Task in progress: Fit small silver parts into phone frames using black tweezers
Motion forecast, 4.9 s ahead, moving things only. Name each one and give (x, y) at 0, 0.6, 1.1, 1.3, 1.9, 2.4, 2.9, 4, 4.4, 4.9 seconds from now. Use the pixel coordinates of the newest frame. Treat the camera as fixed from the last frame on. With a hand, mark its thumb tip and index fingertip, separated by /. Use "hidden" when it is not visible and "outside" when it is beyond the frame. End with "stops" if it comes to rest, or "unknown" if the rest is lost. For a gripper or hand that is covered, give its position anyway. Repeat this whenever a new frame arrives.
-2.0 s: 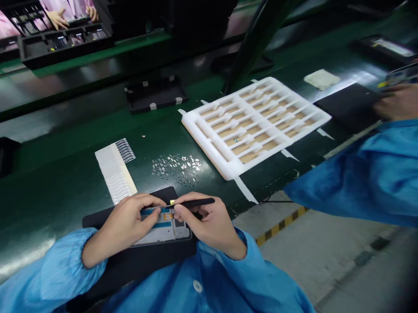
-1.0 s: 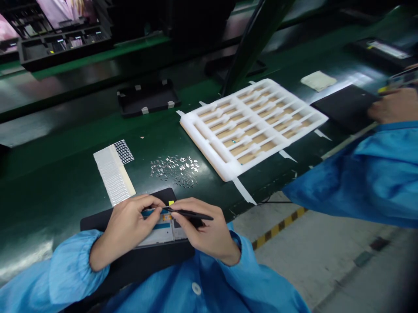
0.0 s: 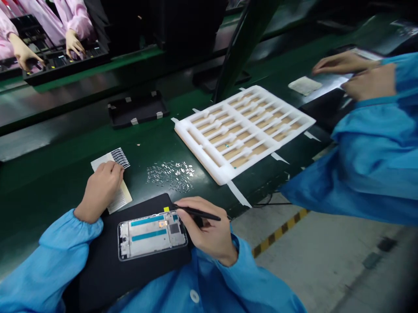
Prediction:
black tweezers: (198, 212) (187, 228) (179, 225) (176, 227) (173, 228) (196, 217) (222, 205) (228, 196) (224, 183) (212, 180)
phone frame with blue strips: (153, 235) (153, 238) (154, 234) (155, 233) (153, 233) (153, 233) (157, 231) (138, 149) (129, 113) (129, 113)
left hand: (125, 170)/(124, 175) (157, 212)/(151, 217) (145, 228)/(150, 220) (142, 231)/(151, 224) (148, 230)/(157, 219) (147, 230)/(157, 219) (154, 249)/(154, 234) unknown
right hand: (182, 210)/(176, 208) (172, 220)/(167, 219) (184, 215)/(170, 214) (181, 214)/(170, 213) (174, 215)/(170, 216) (180, 229)/(168, 215) (231, 196)/(206, 195) (234, 187)/(207, 188) (211, 179)/(209, 174) (204, 178)/(200, 174)

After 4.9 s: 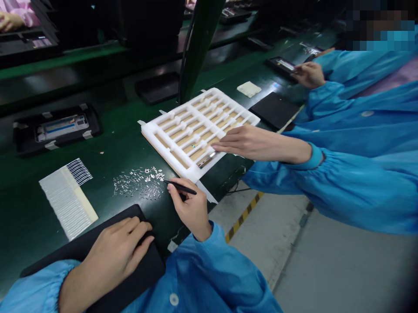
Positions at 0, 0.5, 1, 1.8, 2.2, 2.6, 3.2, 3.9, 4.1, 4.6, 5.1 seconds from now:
black tweezers: (180, 186) (188, 196) (194, 213) (192, 212) (187, 210) (183, 197) (192, 207) (192, 206) (182, 200) (181, 196) (187, 199)
left hand: (149, 236)/(153, 230) (150, 237)/(153, 230) (151, 238)/(152, 229) (150, 238)/(153, 229) (151, 225)/(154, 208) (151, 221)/(159, 204) (151, 221)/(161, 202) (151, 222)/(153, 200) (150, 223)/(152, 202) (151, 221)/(155, 203) (166, 239)/(173, 234)
right hand: (171, 186)/(169, 181) (177, 193)/(174, 190) (180, 211)/(176, 207) (178, 211)/(173, 208) (174, 209)/(170, 206) (168, 202)/(167, 199) (180, 206)/(175, 204) (179, 205)/(175, 204) (169, 203)/(166, 201) (168, 198)/(167, 197) (175, 200)/(171, 197)

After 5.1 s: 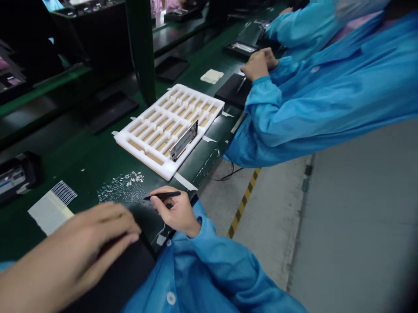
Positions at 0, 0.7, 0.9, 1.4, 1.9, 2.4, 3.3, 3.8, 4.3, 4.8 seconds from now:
black tweezers: (163, 195) (170, 191) (165, 195) (162, 199) (161, 197) (162, 206) (133, 225) (134, 226) (133, 235) (130, 242)
phone frame with blue strips: (184, 141) (184, 127) (141, 182) (119, 248) (118, 250) (111, 263) (113, 260) (114, 259) (112, 261) (106, 266)
left hand: (133, 234)/(144, 228) (172, 127)/(182, 122) (124, 186)/(140, 167) (95, 271)/(112, 247) (100, 271)/(116, 248) (101, 251)/(115, 240) (113, 241)/(122, 236) (114, 241)/(121, 238) (114, 238)/(122, 236) (103, 249)/(109, 240)
right hand: (151, 198)/(149, 197) (157, 194)/(154, 192) (153, 199)/(151, 197) (151, 202)/(150, 201) (146, 202)/(150, 199) (144, 215)/(144, 213) (118, 235)/(117, 236) (120, 234)/(117, 236) (122, 240)/(112, 241) (122, 243)/(110, 245)

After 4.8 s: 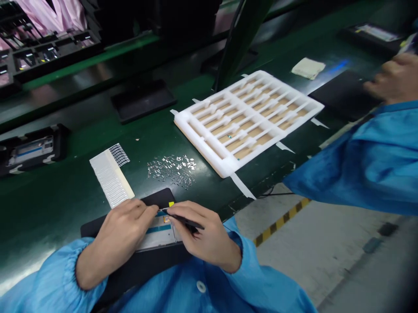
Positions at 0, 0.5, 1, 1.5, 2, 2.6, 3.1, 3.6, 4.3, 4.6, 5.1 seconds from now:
black tweezers: (185, 220) (197, 210) (194, 221) (186, 226) (180, 224) (182, 236) (228, 195) (219, 194) (222, 176) (216, 172) (217, 174)
phone frame with blue strips: (153, 230) (159, 231) (160, 231) (156, 229) (153, 228) (156, 229) (159, 208) (126, 102) (119, 105) stops
left hand: (155, 214)/(156, 208) (121, 165)/(122, 167) (144, 201)/(144, 198) (145, 224)/(149, 214) (147, 227)/(159, 214) (149, 226)/(160, 214) (146, 218)/(143, 204) (131, 98)/(118, 98) (179, 224)/(183, 215) (176, 220)/(182, 214) (177, 219)/(183, 213)
right hand: (174, 217)/(165, 214) (182, 209)/(175, 207) (187, 217)/(175, 212) (185, 212)/(173, 213) (187, 214)/(172, 212) (185, 218)/(172, 209) (238, 187)/(208, 187) (230, 185)/(202, 187) (209, 173)/(207, 168) (204, 171)/(202, 165) (207, 172)/(204, 168)

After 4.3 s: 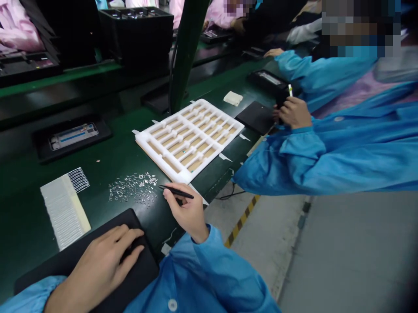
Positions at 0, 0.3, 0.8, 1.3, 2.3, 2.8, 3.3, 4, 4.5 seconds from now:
black tweezers: (177, 191) (173, 188) (173, 190) (178, 203) (175, 200) (175, 197) (183, 198) (190, 193) (183, 197)
phone frame with blue strips: hidden hidden hidden hidden (203, 153) (203, 153) (203, 153) (214, 142) (126, 255)
right hand: (166, 191)/(165, 185) (163, 188)/(161, 183) (165, 190)/(163, 186) (171, 199)/(164, 195) (168, 197)/(163, 196) (168, 196)/(164, 192) (173, 196)/(169, 192) (178, 191)/(174, 189) (171, 196)/(171, 193)

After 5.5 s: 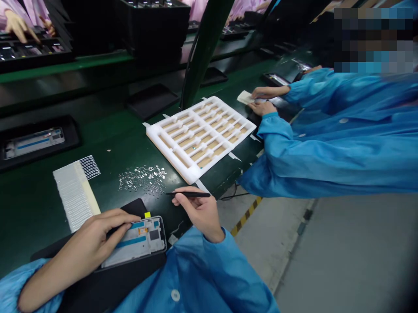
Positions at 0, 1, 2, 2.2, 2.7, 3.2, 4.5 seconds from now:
black tweezers: (189, 194) (164, 215) (165, 230) (164, 229) (162, 226) (174, 220) (147, 234)
phone frame with blue strips: (133, 241) (132, 244) (133, 243) (130, 249) (128, 246) (131, 245) (131, 244)
left hand: (133, 224)/(144, 221) (134, 224)/(144, 221) (136, 220)/(143, 220) (132, 225)/(140, 210) (94, 184)/(97, 184) (88, 178)/(90, 183) (121, 241)/(130, 230)
right hand: (176, 194)/(174, 192) (147, 222)/(144, 222) (150, 228)/(142, 226) (151, 228)/(143, 225) (149, 227)/(142, 225) (160, 219)/(152, 218) (150, 220)/(147, 221)

